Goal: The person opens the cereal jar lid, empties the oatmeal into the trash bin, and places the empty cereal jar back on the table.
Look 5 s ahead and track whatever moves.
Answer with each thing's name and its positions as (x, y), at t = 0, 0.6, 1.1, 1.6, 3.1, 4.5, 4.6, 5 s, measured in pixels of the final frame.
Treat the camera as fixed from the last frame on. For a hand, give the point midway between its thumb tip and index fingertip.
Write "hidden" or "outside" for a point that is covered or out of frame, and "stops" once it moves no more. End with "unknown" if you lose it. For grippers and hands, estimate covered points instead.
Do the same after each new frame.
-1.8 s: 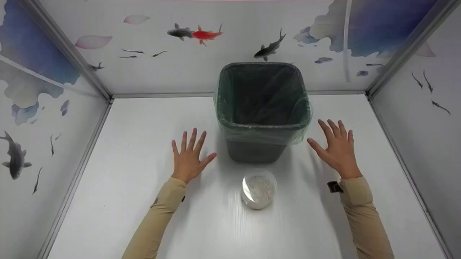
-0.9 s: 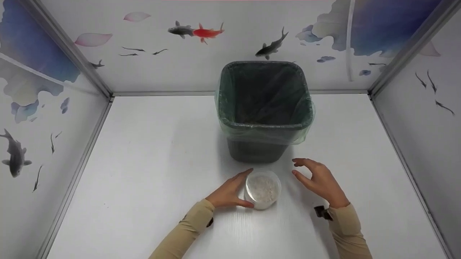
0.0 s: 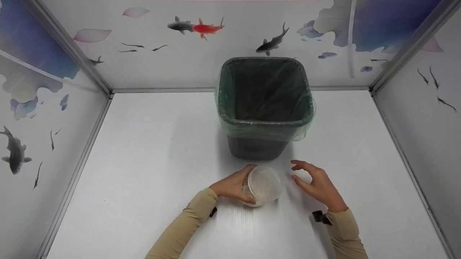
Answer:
clear plastic cereal jar: (260, 187) (247, 173) (248, 179) (249, 184) (251, 196) (250, 186) (251, 185) (249, 189)
clear round jar lid: (264, 183) (254, 171) (260, 179) (262, 183) (263, 196) (262, 185) (263, 184) (263, 188)
left hand: (261, 185) (249, 175) (250, 179) (254, 184) (258, 196) (254, 188) stops
right hand: (293, 170) (286, 173) (267, 178) (258, 182) (260, 203) (268, 179) (267, 178) (259, 178)

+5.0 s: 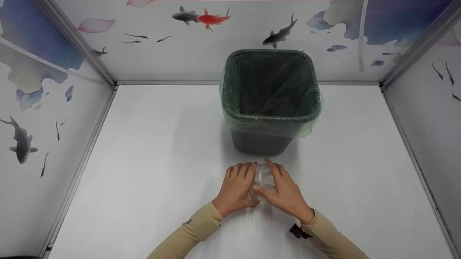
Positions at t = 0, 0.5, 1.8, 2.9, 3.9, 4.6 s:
clear plastic cereal jar: (252, 184) (250, 188) (243, 192) (239, 180) (214, 149) (211, 147)
clear round jar lid: (266, 183) (263, 188) (286, 178) (298, 166) stops
left hand: (260, 184) (258, 186) (245, 192) (241, 181) (217, 152) (213, 150)
right hand: (263, 173) (258, 189) (278, 181) (293, 169) (326, 100) (316, 94)

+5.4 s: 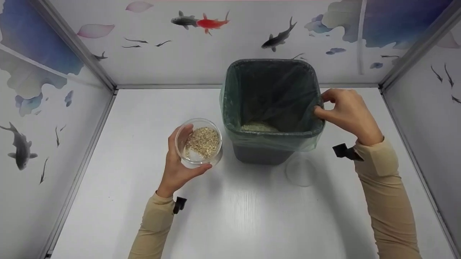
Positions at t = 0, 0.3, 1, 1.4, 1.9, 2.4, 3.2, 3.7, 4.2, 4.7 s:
clear plastic cereal jar: (200, 143) (194, 131) (191, 97) (193, 95) (195, 84) (200, 77) (213, 64) (224, 65) (231, 66) (233, 70)
left hand: (203, 146) (196, 135) (195, 100) (196, 98) (199, 88) (202, 80) (217, 68) (228, 69) (238, 68) (243, 72)
right hand: (320, 108) (321, 110) (318, 94) (319, 95) stops

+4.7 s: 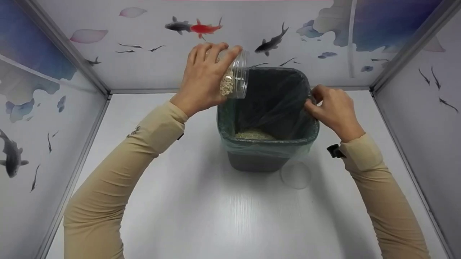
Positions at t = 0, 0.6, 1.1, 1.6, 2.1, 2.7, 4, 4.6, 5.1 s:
clear plastic cereal jar: (226, 74) (229, 80) (233, 82) (234, 83) (237, 85) (237, 85) (241, 85) stops
left hand: (237, 77) (238, 81) (238, 81) (239, 82) (244, 83) (243, 84) (246, 85) stops

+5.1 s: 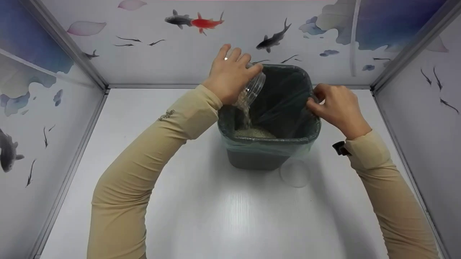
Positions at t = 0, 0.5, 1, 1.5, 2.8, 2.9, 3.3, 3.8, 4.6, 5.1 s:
left hand: (249, 82) (251, 83) (252, 83) (252, 84) (258, 79) (257, 80) stops

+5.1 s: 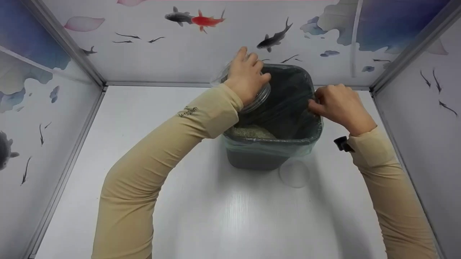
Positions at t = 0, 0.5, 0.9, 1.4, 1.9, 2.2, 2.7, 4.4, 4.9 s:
clear plastic cereal jar: (243, 85) (243, 85) (243, 85) (242, 84) (244, 85) (248, 85) (251, 84) (253, 66) (253, 74)
left hand: (260, 83) (262, 83) (263, 83) (267, 89) (263, 84) (257, 85) (262, 82) (269, 64) (274, 83)

